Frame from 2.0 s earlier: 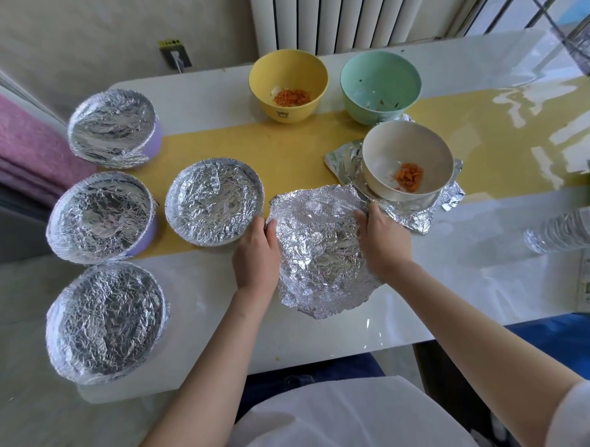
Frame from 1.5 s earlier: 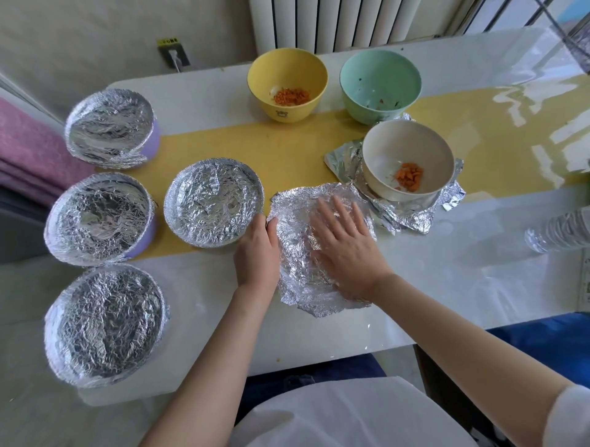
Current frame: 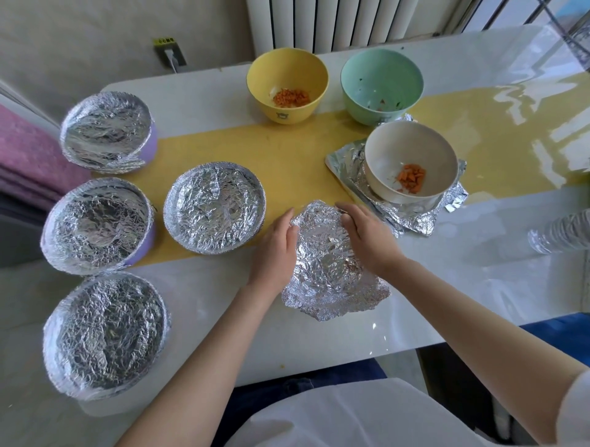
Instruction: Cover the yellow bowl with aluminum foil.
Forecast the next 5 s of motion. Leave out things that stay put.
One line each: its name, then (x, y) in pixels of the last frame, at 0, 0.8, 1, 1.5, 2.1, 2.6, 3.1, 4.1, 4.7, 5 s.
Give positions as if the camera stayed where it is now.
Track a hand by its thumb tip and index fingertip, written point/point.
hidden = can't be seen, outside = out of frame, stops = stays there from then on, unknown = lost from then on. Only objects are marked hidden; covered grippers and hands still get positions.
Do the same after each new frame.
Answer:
left hand: (292, 223)/(291, 205) (276, 243)/(277, 225) (272, 273)/(272, 271) (296, 246)/(296, 223) (277, 245)/(284, 227) (285, 242)/(288, 218) (309, 220)/(313, 209) (286, 245)/(285, 221) (305, 214)/(313, 199) (307, 212)/(316, 202)
right hand: (342, 211)/(336, 200) (338, 211)/(337, 193) (331, 235)/(329, 212) (333, 251)/(336, 223) (358, 234)/(349, 216) (358, 234)/(349, 217) (328, 218)/(325, 217) (346, 234)/(345, 212) (366, 216)/(355, 207) (367, 216)/(356, 210)

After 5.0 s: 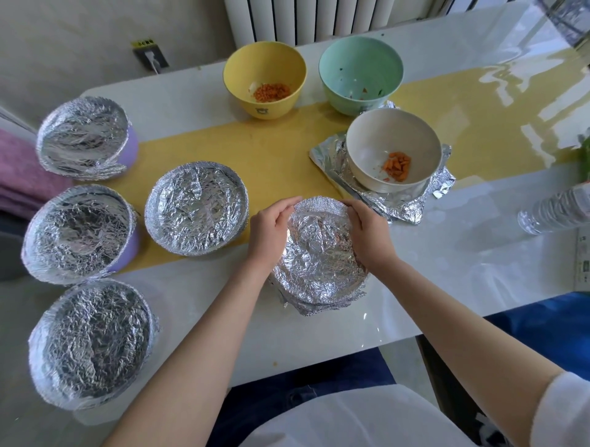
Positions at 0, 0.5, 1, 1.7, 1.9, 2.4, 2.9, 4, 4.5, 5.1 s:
crinkled aluminum foil cover: (319, 253) (322, 269) (323, 270) (329, 270) (329, 271) (330, 273) (335, 276) (337, 281) stops
left hand: (290, 207)/(299, 196) (304, 216)/(303, 204) (301, 215)/(303, 209) (294, 219)/(294, 222) (291, 223)/(294, 219) (291, 223)/(297, 216) (287, 239)/(287, 219) (290, 238)/(289, 231) (296, 236)/(295, 230) (290, 248)/(292, 242)
right hand: (351, 207)/(341, 202) (335, 217)/(325, 202) (328, 212)/(318, 213) (317, 208)/(311, 204) (324, 211)/(317, 210) (332, 222)/(315, 220) (329, 220)/(313, 218) (312, 224)/(308, 221) (319, 222)/(308, 222) (318, 224)/(311, 225)

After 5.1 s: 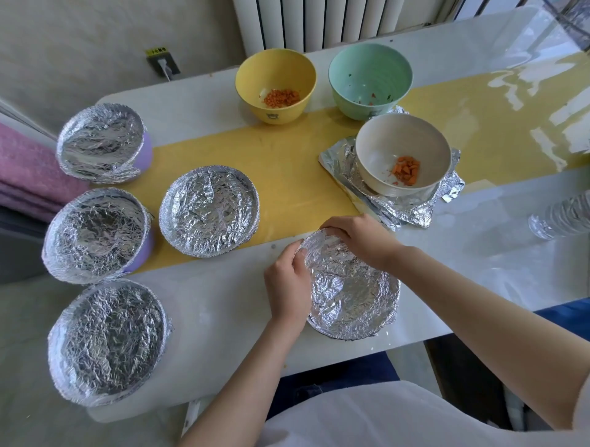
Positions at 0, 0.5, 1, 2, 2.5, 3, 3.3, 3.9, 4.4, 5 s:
left hand: (300, 251)/(302, 245) (303, 242)/(308, 237) (298, 250)/(296, 233) (305, 238)/(302, 237) (298, 241)/(298, 244) (298, 240)/(296, 239) (298, 243)/(296, 240) (295, 244)/(295, 245) (304, 244)/(304, 239) (304, 246)/(305, 247)
right hand: (328, 227)/(321, 228) (333, 233)/(313, 232) (334, 222)/(324, 217) (325, 221)/(314, 223) (314, 230)/(307, 227) (320, 228)/(300, 229) (312, 227)/(302, 221) (327, 221)/(313, 215) (336, 229)/(318, 227) (327, 231)/(306, 234)

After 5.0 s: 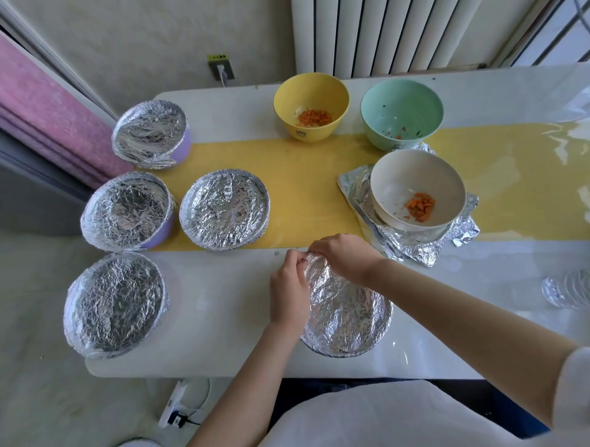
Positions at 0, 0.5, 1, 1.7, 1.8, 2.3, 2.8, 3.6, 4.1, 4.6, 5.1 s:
left hand: (301, 259)/(303, 260) (300, 262)/(303, 264) (300, 265)/(301, 272) (304, 264)/(308, 259) (305, 263)/(307, 256) (305, 265)/(309, 260) (294, 270)/(299, 275) (298, 274)/(298, 265) (298, 268)/(304, 270) stops
right hand: (327, 249)/(308, 248) (332, 246)/(322, 247) (320, 253)/(301, 252) (330, 251)/(326, 253) (332, 250)/(329, 254) (330, 252)/(323, 254) (315, 257)/(305, 251) (318, 254)/(312, 251) (339, 247)/(333, 253) (328, 253)/(315, 253) (314, 254)/(304, 251)

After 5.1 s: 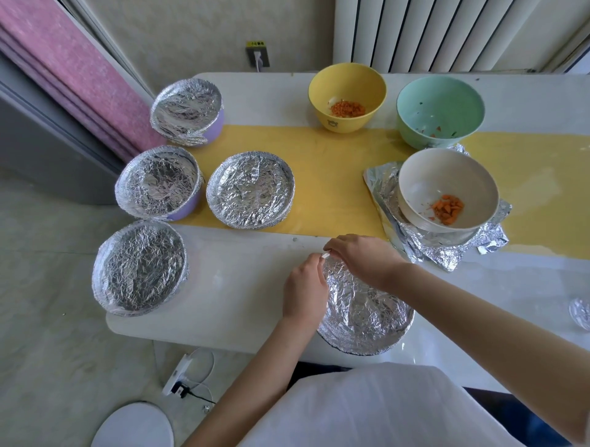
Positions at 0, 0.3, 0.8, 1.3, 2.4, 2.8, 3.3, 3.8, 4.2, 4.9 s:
left hand: (317, 256)/(321, 256) (318, 257)/(321, 258) (324, 255)/(327, 240) (320, 254)/(323, 255) (321, 256)/(324, 255) (317, 259)/(320, 258) (320, 255)/(326, 246) (321, 253)/(321, 254) (320, 255)/(320, 257) (320, 250)/(322, 252)
right hand: (333, 243)/(323, 240) (330, 247)/(322, 248) (353, 241)/(339, 236) (343, 241)/(338, 245) (333, 244)/(329, 243) (347, 242)/(341, 240) (347, 242)/(339, 240) (348, 240)/(333, 239) (338, 242)/(328, 244) (346, 232)/(359, 255)

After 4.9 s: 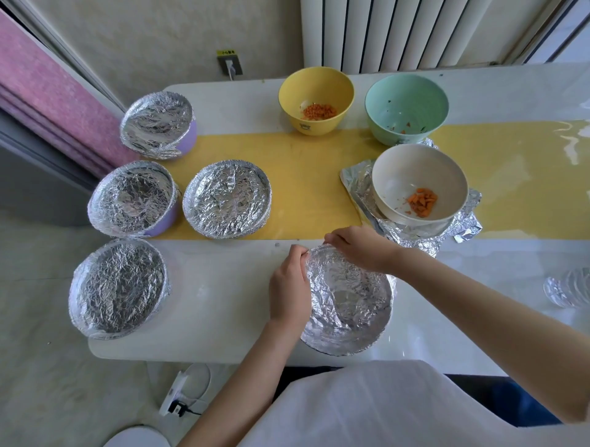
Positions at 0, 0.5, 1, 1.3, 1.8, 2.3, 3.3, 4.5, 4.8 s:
crinkled aluminum foil cover: (346, 300) (334, 290) (333, 290) (333, 290) (335, 290) (334, 289) (336, 288) (343, 300) (345, 300)
left hand: (301, 253)/(304, 255) (305, 250)/(308, 242) (308, 247)/(308, 248) (312, 246)/(307, 245) (307, 249)/(308, 247) (310, 247)/(307, 239) (310, 244)/(303, 227) (292, 270)/(287, 285) (293, 273)/(293, 276)
right hand: (325, 233)/(340, 255) (322, 244)/(311, 233) (318, 237)/(306, 234) (321, 240)/(307, 238) (326, 241)/(308, 236) (338, 246)/(318, 242) (338, 238)/(313, 234) (305, 247)/(301, 248) (307, 253)/(299, 250)

